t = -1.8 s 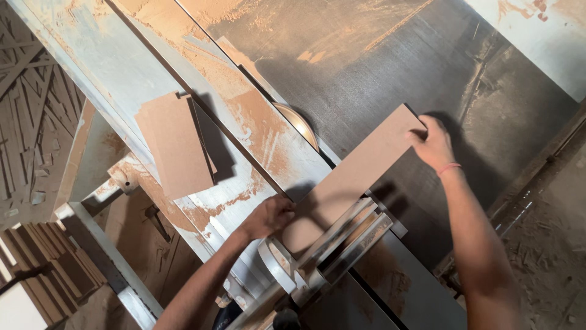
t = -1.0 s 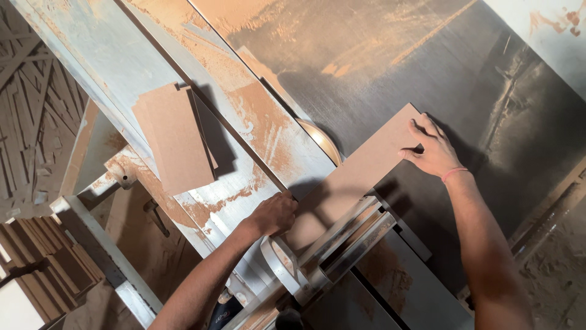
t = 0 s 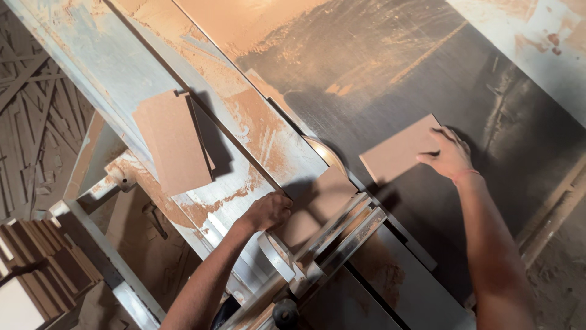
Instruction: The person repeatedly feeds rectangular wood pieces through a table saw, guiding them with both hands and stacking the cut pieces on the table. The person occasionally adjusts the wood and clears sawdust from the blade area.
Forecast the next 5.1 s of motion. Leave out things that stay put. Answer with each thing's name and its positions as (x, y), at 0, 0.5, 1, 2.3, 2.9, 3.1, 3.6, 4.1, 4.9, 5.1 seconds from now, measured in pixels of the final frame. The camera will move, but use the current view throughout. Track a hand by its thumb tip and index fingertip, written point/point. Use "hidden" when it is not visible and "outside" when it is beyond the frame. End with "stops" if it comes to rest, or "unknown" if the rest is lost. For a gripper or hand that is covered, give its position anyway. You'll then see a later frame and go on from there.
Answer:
short MDF board: (403, 149) (405, 165) (424, 164) (320, 198) (321, 205) (320, 207) (317, 205) (303, 189) (168, 156) (168, 156)
small rectangular MDF piece: (316, 206) (315, 213) (194, 148) (176, 143) (176, 143) (176, 143) (176, 143) (176, 143) hidden hidden
sliding saw table with crosscut fence: (343, 234) (347, 241) (351, 238) (351, 238) (351, 231) (350, 231) (347, 230) (339, 233) (344, 253) (344, 253)
left hand: (283, 211)/(283, 214) (294, 217)/(293, 208) (178, 171)/(171, 158) (285, 208)/(293, 201) (286, 215)/(293, 206) (286, 215)/(292, 210) (294, 210)/(291, 205) (285, 202)/(285, 185) (164, 175)/(152, 166) (168, 212)/(159, 201)
right hand: (418, 158)/(431, 129) (418, 131)/(456, 131) (457, 135)/(459, 133) (380, 257)/(380, 255) (309, 250)/(319, 241) (309, 248)/(323, 244) (306, 248)/(322, 246) (307, 252)/(310, 244) (384, 194)/(383, 187) (357, 188)/(364, 180)

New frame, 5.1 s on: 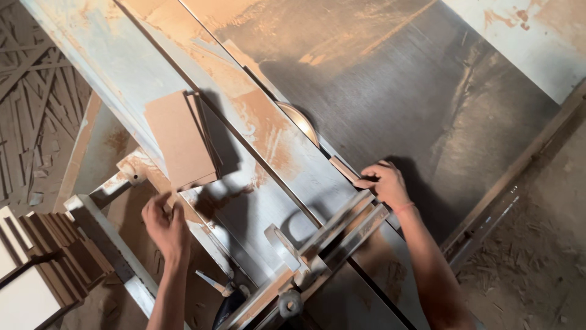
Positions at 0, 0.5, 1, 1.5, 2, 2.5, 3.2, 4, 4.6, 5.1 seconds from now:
thin MDF offcut: (346, 171) (400, 205) hidden hidden hidden hidden hidden hidden hidden hidden
long MDF strip: (27, 298) (27, 298) outside outside (202, 303) (244, 273) (257, 262) (200, 241) (144, 208) (403, 167)
metal flip stop: (286, 248) (286, 248) (286, 248) (318, 237) (320, 280) (283, 267) (280, 259) stops
sliding saw table with crosscut fence: (348, 227) (348, 227) (348, 227) (348, 227) (348, 227) (348, 227) (338, 232) (338, 239) stops
left hand: (178, 206)/(170, 195) (140, 286)/(137, 280) (104, 284)/(53, 272) outside/(60, 300) (214, 291)/(196, 269) (217, 291)/(200, 289) (221, 283)/(214, 276) (147, 278)/(149, 269) (210, 251)/(202, 229) (352, 329)/(344, 277)
right hand: (359, 183)/(365, 176) (408, 208)/(411, 202) (346, 191)/(351, 184) (336, 228)/(334, 214) (350, 320)/(349, 298) (286, 303)/(286, 263) (297, 228)/(309, 227) (303, 217)/(300, 210) (338, 317)/(334, 292) (388, 254)/(387, 244)

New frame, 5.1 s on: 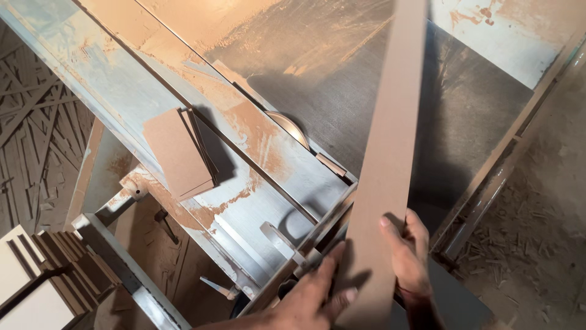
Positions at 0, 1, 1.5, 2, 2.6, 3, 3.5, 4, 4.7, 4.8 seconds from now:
long MDF strip: (392, 142) (384, 92) (393, 100) (392, 103) (394, 102) (405, 101) (445, 85) (432, 112) (380, 108) (382, 109)
thin MDF offcut: (331, 165) (364, 169) hidden hidden hidden hidden hidden hidden hidden hidden
small rectangular MDF piece: hidden hidden hidden hidden hidden (317, 195) (309, 195) (198, 138) (180, 139) (180, 139)
sliding saw table with crosscut fence: (330, 225) (330, 225) (330, 225) (344, 212) (346, 215) (345, 216) (341, 212) (340, 217) stops
left hand: (351, 287)/(340, 242) (287, 176)/(288, 171) (290, 203)/(291, 199) (285, 208)/(288, 203) (288, 212)/(290, 204) (285, 206)/(290, 203) (295, 204)/(288, 199) (192, 159)/(184, 156) (287, 193)/(290, 189) (286, 199)/(289, 195)
right hand: (382, 220)/(380, 212) (383, 183)/(381, 180) (436, 132)/(451, 124) (384, 135)/(397, 108) (384, 134)/(397, 106) (390, 132)/(405, 106) (418, 131)/(442, 131) (446, 126)/(443, 125) (414, 120)/(413, 122) (408, 113)/(412, 113)

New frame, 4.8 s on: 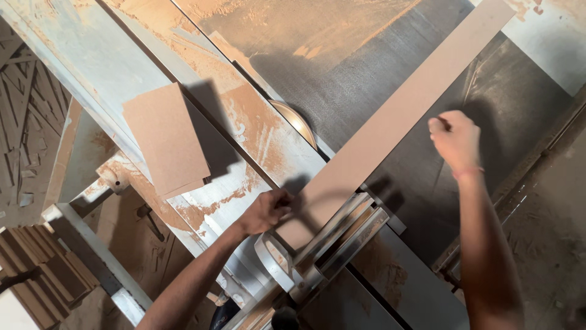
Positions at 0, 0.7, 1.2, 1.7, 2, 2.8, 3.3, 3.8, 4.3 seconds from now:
long MDF strip: (403, 115) (404, 118) (408, 119) (468, 100) (472, 103) (398, 174) (383, 186) (381, 147) (383, 142)
small rectangular MDF piece: hidden hidden hidden (313, 206) (315, 208) (121, 167) (163, 142) stops
sliding saw table with crosscut fence: (346, 234) (350, 230) (350, 231) (342, 229) (347, 236) (307, 258) (307, 258) (307, 258) (352, 226)
left hand: (287, 210)/(290, 205) (280, 219)/(286, 217) (283, 224)/(287, 222) (287, 212)/(284, 209) (294, 215)/(290, 208) (150, 201)/(144, 199) (303, 237)/(307, 216) (298, 212)/(298, 199) (284, 218)/(292, 209)
right hand: (432, 120)/(435, 120) (397, 139)/(415, 111) (396, 136)/(415, 109) (430, 133)/(453, 134) (446, 135)/(459, 132) (407, 194)/(402, 192) (395, 214)/(385, 217) (419, 115)/(430, 105) (400, 138)/(413, 109)

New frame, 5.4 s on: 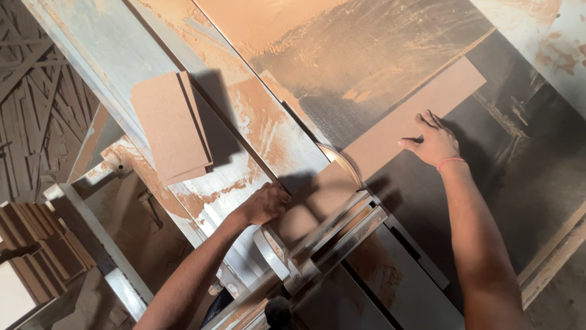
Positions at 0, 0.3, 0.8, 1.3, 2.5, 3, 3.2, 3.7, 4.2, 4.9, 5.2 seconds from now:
long MDF strip: (380, 147) (438, 139) (450, 155) (448, 147) (340, 171) (339, 175) (341, 175) (401, 150) (416, 164) (416, 160) (363, 162)
small rectangular MDF piece: hidden (308, 202) (292, 169) (172, 125) (165, 125) (165, 125) (165, 125) (165, 125) (165, 125) hidden hidden
small rectangular MDF piece: hidden hidden hidden hidden hidden hidden hidden (305, 204) (300, 202) (165, 131) (166, 123)
sliding saw table with crosscut fence: (343, 231) (333, 229) (326, 240) (326, 240) (338, 231) (336, 229) (336, 227) (332, 231) (332, 229) (336, 234) (336, 234)
left hand: (280, 209)/(287, 201) (278, 202)/(282, 200) (247, 180)/(249, 164) (182, 153)/(174, 135) (278, 205)/(275, 208) (275, 207)/(277, 210) (277, 209)/(276, 211) (280, 207)/(275, 210) (283, 207)/(276, 201) (148, 145)/(137, 133) (234, 172)/(236, 162)
right hand: (403, 143)/(419, 116) (430, 162)/(445, 135) (423, 151)/(455, 145) (452, 152)/(452, 155) (388, 153)/(399, 125) (387, 151)/(398, 123) (387, 151)/(398, 122) (415, 159)/(435, 131) (444, 144)/(477, 150) (441, 142)/(442, 140) (395, 157)/(399, 145)

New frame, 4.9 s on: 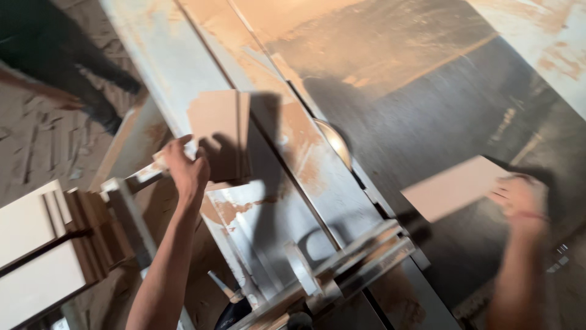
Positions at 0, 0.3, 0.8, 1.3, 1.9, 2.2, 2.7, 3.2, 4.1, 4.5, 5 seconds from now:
long MDF strip: (458, 188) (403, 183) (348, 215) (350, 211) (351, 219) (349, 222) (347, 225) (256, 146) (193, 159) stops
long MDF strip: (40, 282) (40, 282) (40, 282) (40, 282) (40, 282) (40, 282) (40, 282) (40, 282) outside outside (174, 298)
sliding saw table with crosscut fence: (366, 255) (366, 255) (366, 255) (373, 250) (371, 246) (369, 244) (374, 252) (379, 253) hidden hidden hidden
left hand: (201, 148)/(193, 135) (277, 181)/(280, 171) (327, 218)/(325, 211) (320, 222)/(324, 209) (322, 221)/(321, 214) (322, 218)/(322, 210) (325, 222)/(325, 212) (255, 158)/(253, 144) (162, 274)/(127, 259) (160, 287)/(133, 249) (142, 314)/(125, 301)
right hand: (487, 173)/(487, 170) (435, 182)/(441, 171) (427, 227)/(425, 220) (346, 263)/(339, 250) (324, 249)/(339, 239) (324, 248)/(339, 241) (333, 250)/(340, 246) (344, 255)/(347, 248) (276, 249)/(274, 238) (195, 259)/(200, 247) (312, 205)/(311, 183)

